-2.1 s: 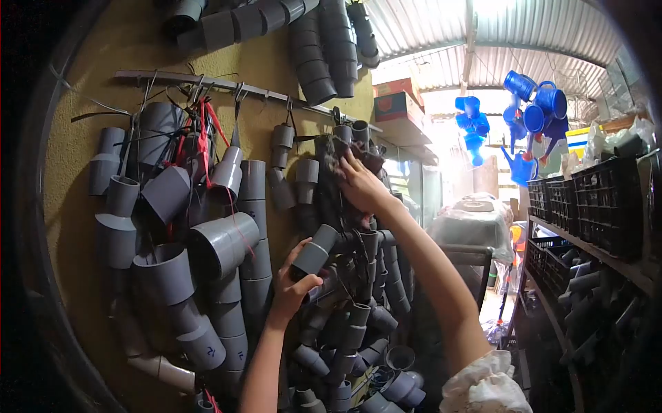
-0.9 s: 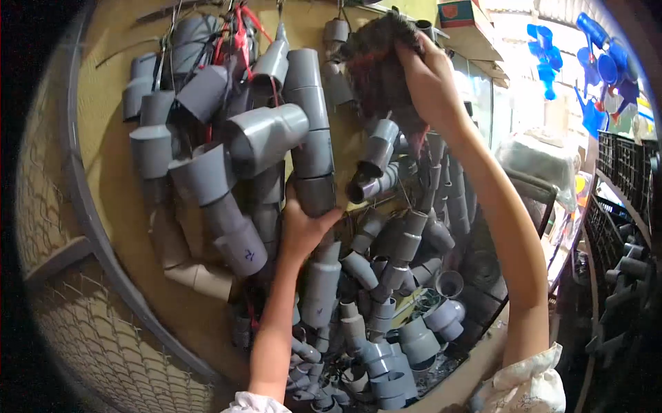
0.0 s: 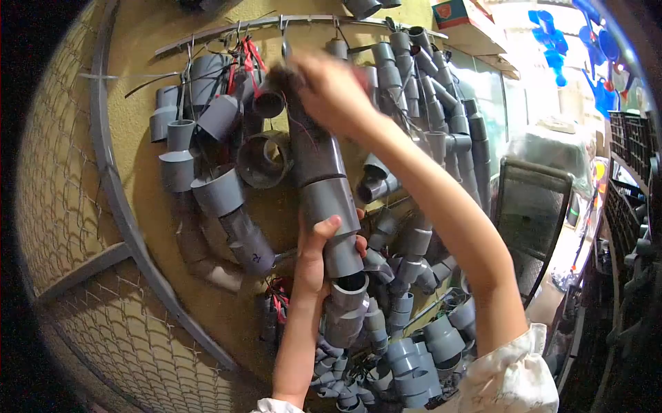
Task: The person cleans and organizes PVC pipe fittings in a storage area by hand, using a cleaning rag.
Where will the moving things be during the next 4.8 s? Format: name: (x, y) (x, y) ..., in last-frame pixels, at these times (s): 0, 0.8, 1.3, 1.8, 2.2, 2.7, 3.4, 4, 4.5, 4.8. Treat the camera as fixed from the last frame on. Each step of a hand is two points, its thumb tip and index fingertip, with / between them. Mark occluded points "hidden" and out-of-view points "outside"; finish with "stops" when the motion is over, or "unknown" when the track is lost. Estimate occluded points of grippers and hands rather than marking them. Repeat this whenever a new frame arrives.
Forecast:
dark multicolored cleaning rag: (295, 83) (306, 160) (308, 205) (303, 163) (296, 113) (299, 183) (299, 188) (300, 193) (307, 117) (323, 132)
long string of grey PVC reducers: (325, 191) (321, 196) (317, 186) (324, 204) (323, 198) (322, 202) (323, 208) (323, 213) (324, 201) (325, 191)
left hand: (329, 214)/(350, 211) (336, 219)/(328, 200) (321, 224)/(313, 205) (322, 225)/(331, 214) (325, 222)/(346, 216) (328, 233)/(322, 209) (365, 227)/(371, 214) (309, 221)/(329, 216) (327, 221)/(341, 216) (357, 222)/(314, 193)
right hand: (306, 78)/(300, 48) (329, 197)/(310, 159) (327, 250)/(307, 206) (319, 204)/(308, 162) (311, 151)/(306, 117) (329, 231)/(313, 184) (354, 182)/(334, 159) (321, 229)/(310, 185) (312, 152)/(317, 117) (327, 176)/(330, 141)

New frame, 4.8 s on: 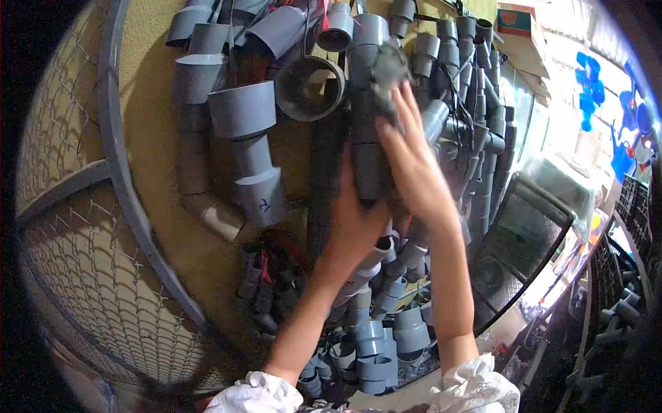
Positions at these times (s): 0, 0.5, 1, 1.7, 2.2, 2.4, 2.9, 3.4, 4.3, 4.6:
dark multicolored cleaning rag: (388, 77) (394, 64) (373, 41) (372, 97) (391, 54) (401, 86) (409, 102) (403, 127) (401, 143) (398, 199)
long string of grey PVC reducers: (369, 145) (385, 158) (379, 149) (353, 161) (348, 152) (345, 144) (360, 131) (361, 128) (361, 150) (362, 163)
left hand: (393, 189)/(350, 144) (393, 198)/(390, 158) (382, 211)/(393, 180) (364, 217)/(362, 185) (363, 221)/(350, 186) (357, 224)/(332, 185) (368, 233)/(334, 181) (366, 232)/(330, 182) (377, 272)/(330, 215) (382, 280)/(333, 223)
right hand: (379, 127)/(390, 91) (374, 131)/(366, 106) (355, 82)/(366, 74) (385, 122)/(357, 90) (393, 30)/(369, 49) (404, 52)/(379, 65) (401, 53)/(377, 65) (402, 59)/(370, 70) (406, 84)/(374, 90) (389, 193)/(367, 202)

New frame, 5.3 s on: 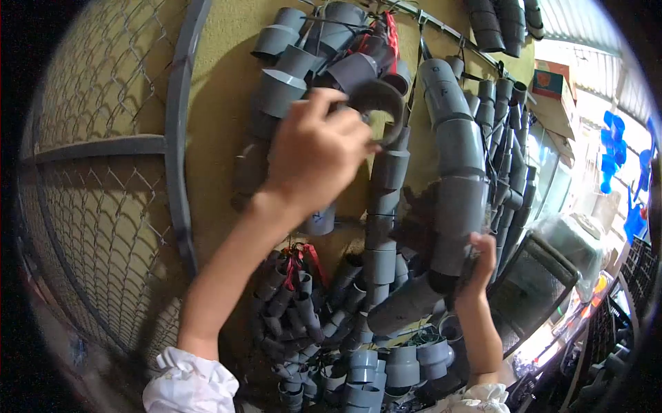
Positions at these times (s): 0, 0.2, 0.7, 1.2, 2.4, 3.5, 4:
dark multicolored cleaning rag: (419, 222) (430, 226) (417, 223) (472, 225) (453, 232) (459, 230) (461, 225)
long string of grey PVC reducers: (460, 186) (472, 191) (456, 188) (449, 191) (432, 187) stops
large grey PVC reducer: (372, 112) (297, 37) (236, 16) hidden (269, 18) (304, 18) hidden
left hand: (364, 139)/(357, 130) (253, 32)/(255, 30) (207, 9)/(211, 6) outside (285, 40)/(271, 24) outside (354, 0)/outside
right hand: (472, 233)/(463, 229) (493, 226)/(469, 222) (477, 232)/(455, 231) (468, 234)/(458, 231) (441, 236)/(437, 227) (444, 235)/(432, 233) (448, 233)/(431, 231)

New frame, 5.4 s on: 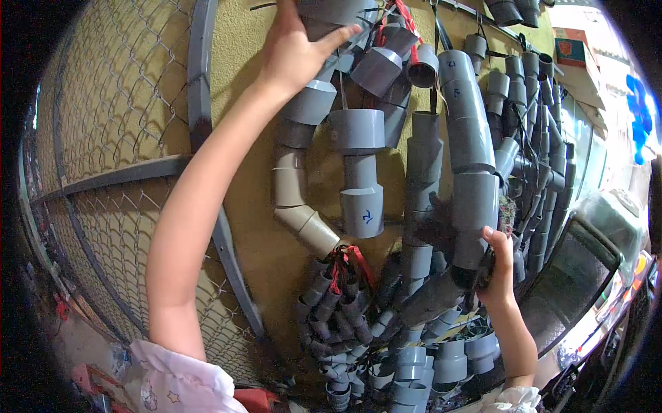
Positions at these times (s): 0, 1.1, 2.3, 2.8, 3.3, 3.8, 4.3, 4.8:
dark multicolored cleaning rag: (504, 219) (509, 218) (528, 215) (513, 208) (507, 211) stops
long string of grey PVC reducers: (475, 181) (478, 181) (499, 185) (483, 182) stops
large grey PVC reducer: (333, 12) (335, 10) (384, 10) outside outside outside outside (266, 12)
left hand: (360, 30)/outside (360, 28)/(323, 1) (426, 13)/outside outside outside outside (306, 4)/outside (238, 12)/outside
right hand: (489, 229)/(474, 222) (496, 229)/(476, 221) (518, 225)/(502, 220) (492, 227)/(487, 220) (488, 229)/(485, 221) (485, 228)/(480, 222) stops

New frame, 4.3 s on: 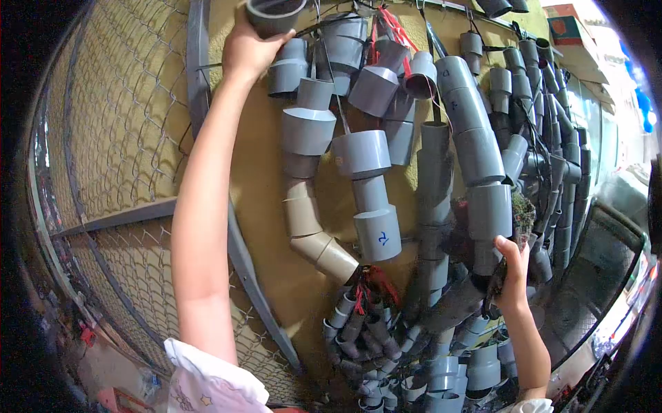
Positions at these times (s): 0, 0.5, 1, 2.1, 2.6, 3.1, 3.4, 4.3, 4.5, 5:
dark multicolored cleaning rag: (521, 217) (525, 219) (514, 218) (509, 225) (508, 226) (513, 227) (527, 245) (478, 155) (465, 119) (488, 158)
long string of grey PVC reducers: (487, 188) (490, 191) (481, 188) (476, 193) (475, 195) (481, 199) (486, 206) (451, 202) (466, 196) (466, 200)
large grey PVC reducer: (275, 14) (255, 44) (317, 64) (299, 68) (350, 109) (434, 112) (379, 119) stops
left hand: (291, 31)/(246, 5) (225, 50)/(257, 14) (297, 70)/(354, 70) (352, 65)/(314, 4) (368, 157)/(371, 77) (437, 218)/(473, 183) (505, 235)/(481, 212) (474, 251)/(456, 223) (485, 255)/(467, 227) (458, 263)/(478, 242)
right hand: (500, 238)/(494, 229) (504, 237)/(495, 230) (497, 234)/(488, 231) (491, 235)/(478, 230) (487, 234)/(476, 232) (494, 237)/(478, 230) (505, 270)/(507, 237) (466, 175)/(458, 139) (462, 77)/(453, 60) (491, 111)/(465, 111)

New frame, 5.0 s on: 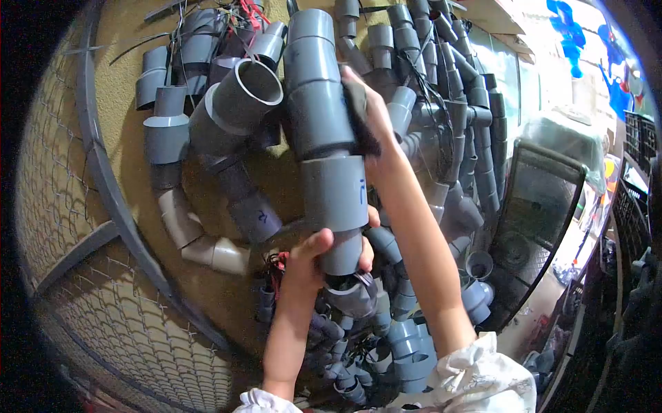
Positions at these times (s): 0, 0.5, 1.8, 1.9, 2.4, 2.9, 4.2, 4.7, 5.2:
dark multicolored cleaning rag: (359, 116) (281, 103) (323, 68) (316, 84) (332, 99) (305, 80) (335, 150) (373, 168) (340, 208)
long string of grey PVC reducers: (331, 165) (293, 180) (297, 167) (305, 188) (301, 196) (307, 183) (295, 174) (311, 174) (304, 179)
left hand: (329, 235)/(363, 206) (284, 174)/(300, 167) (276, 193)/(293, 188) (277, 187)/(297, 177) (259, 187)/(315, 178) (279, 180)/(325, 184) (272, 179)/(313, 175) (279, 184)/(353, 201) (373, 290)/(352, 252)
right hand: (352, 65)/(327, 73) (306, 33)/(305, 16) (303, 42)/(311, 23) (287, 76)/(293, 45) (271, 95)/(289, 53) (274, 51)/(293, 25) (325, 102)/(313, 108) (368, 103)/(325, 112) (346, 157)/(310, 155)

